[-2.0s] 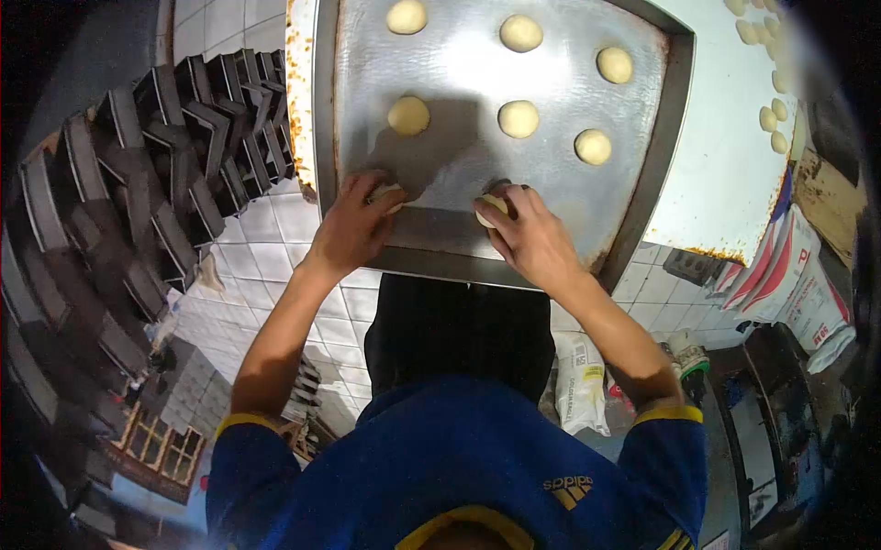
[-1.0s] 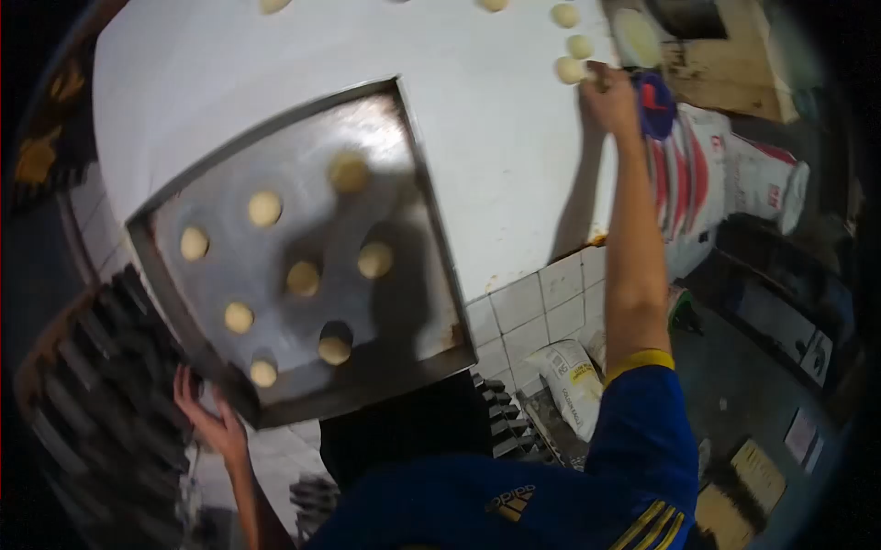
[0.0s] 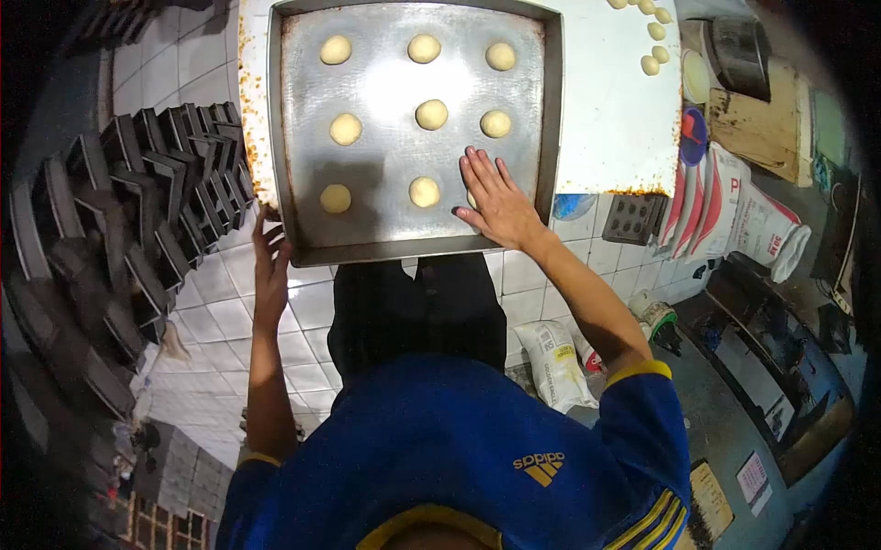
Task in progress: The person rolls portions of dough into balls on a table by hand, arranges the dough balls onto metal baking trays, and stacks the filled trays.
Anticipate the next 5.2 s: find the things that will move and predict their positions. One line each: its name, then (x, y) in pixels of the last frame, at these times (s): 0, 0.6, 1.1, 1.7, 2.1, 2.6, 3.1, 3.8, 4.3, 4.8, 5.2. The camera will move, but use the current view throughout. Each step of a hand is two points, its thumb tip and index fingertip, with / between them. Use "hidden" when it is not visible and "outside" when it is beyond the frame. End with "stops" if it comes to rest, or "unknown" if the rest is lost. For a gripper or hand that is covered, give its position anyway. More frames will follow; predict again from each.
shiny metal baking tray: (417, 131) (424, 115) (159, 82) hidden hidden hidden hidden hidden hidden hidden hidden
dough ball: (336, 198) (335, 213) (190, 463) hidden hidden hidden hidden hidden hidden hidden hidden
dough ball: (424, 191) (441, 205) (411, 442) hidden hidden hidden hidden hidden hidden hidden hidden
dough ball: (474, 199) (512, 220) (669, 542) hidden hidden hidden hidden hidden hidden hidden hidden
left hand: (288, 242)/(265, 209) (292, 280)/(268, 228) outside unknown
right hand: (461, 208)/(470, 158) (564, 240)/(566, 208) (713, 229)/(661, 197) unknown

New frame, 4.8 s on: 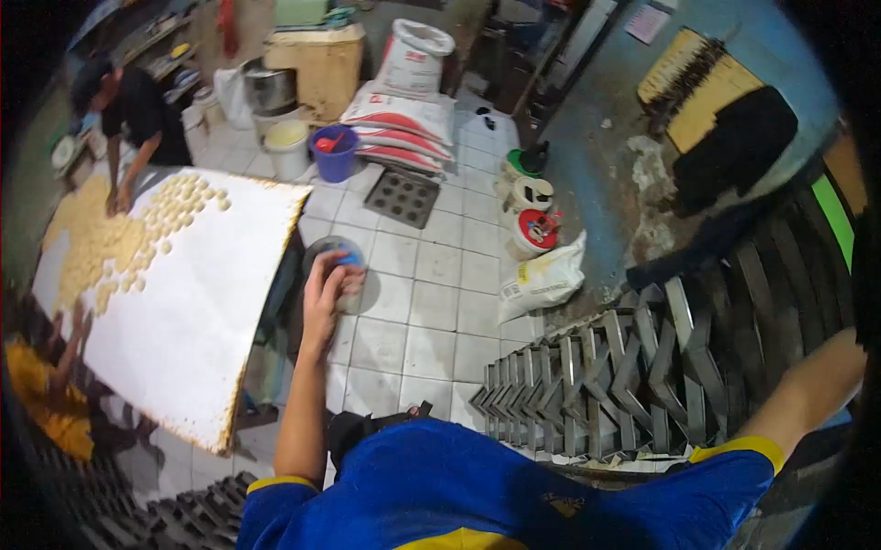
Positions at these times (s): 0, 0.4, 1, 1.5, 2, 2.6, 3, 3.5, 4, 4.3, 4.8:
baking tray with dark spots: hidden (261, 199) (193, 340) (205, 343) (213, 340) stops
dough ball: (137, 286) (137, 286) (137, 286) (137, 286) (137, 286) (137, 286) (142, 289) (164, 356) stops
dough ball: (157, 247) (157, 247) (157, 247) (157, 247) (157, 247) (157, 247) (162, 253) (173, 314) (173, 321) stops
dough ball: hidden hidden hidden (123, 288) (123, 288) (123, 288) (123, 288) (123, 288) (123, 288) (123, 288) (151, 324)
dough ball: hidden hidden hidden (131, 281) (131, 281) (131, 281) (131, 281) (131, 281) (131, 281) (131, 281) (163, 303)
left hand: (329, 264)/(337, 247) (148, 316)/(191, 284) (190, 459)/(178, 436) (203, 422)/(177, 416) (209, 411)/(183, 407) (150, 296)/(133, 290) (144, 287)/(140, 283) (162, 351)/(155, 344) (167, 338)/(147, 330) (126, 288)/(118, 280) (121, 290)/(117, 286)

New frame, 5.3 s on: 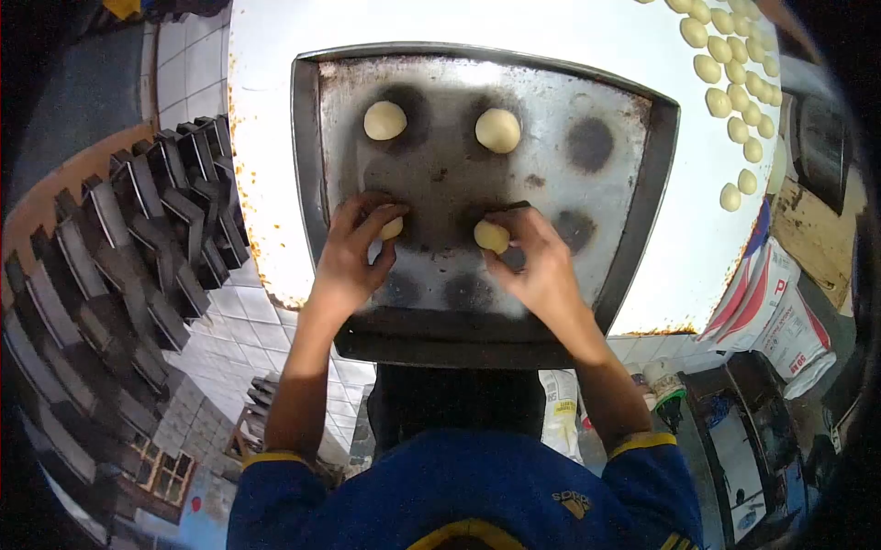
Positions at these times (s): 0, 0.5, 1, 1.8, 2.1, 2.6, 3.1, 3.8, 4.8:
dough ball: outside outside outside (593, 142) (594, 132) (588, 140) stops
dough ball: outside outside outside (574, 244) (556, 246) (566, 243) stops
dough ball: (717, 102) (717, 102) (717, 102) (717, 102) (717, 102) (717, 81) (604, 154) (392, 299) (417, 315)
dough ball: (738, 129) (738, 129) (738, 129) (738, 129) (738, 129) (717, 99) (731, 130) (466, 313) (498, 320)
dough ball: (730, 197) (730, 197) (730, 197) (730, 197) (730, 197) (730, 197) (730, 197) (730, 197) (656, 290)
left hand: (391, 248)/(407, 207) (434, 244)/(432, 184) outside (568, 158)/(619, 154) (576, 180)/(631, 151) (724, 86)/(726, 86) (716, 140)/(731, 117) (421, 322)/(403, 272) (390, 316)/(375, 283)
right hand: (492, 258)/(495, 217) (478, 257)/(485, 191) outside (567, 266)/(582, 227) (531, 259)/(560, 212) (729, 111)/(746, 101) (741, 157)/(740, 127) (473, 338)/(455, 302) (646, 297)/(659, 275)

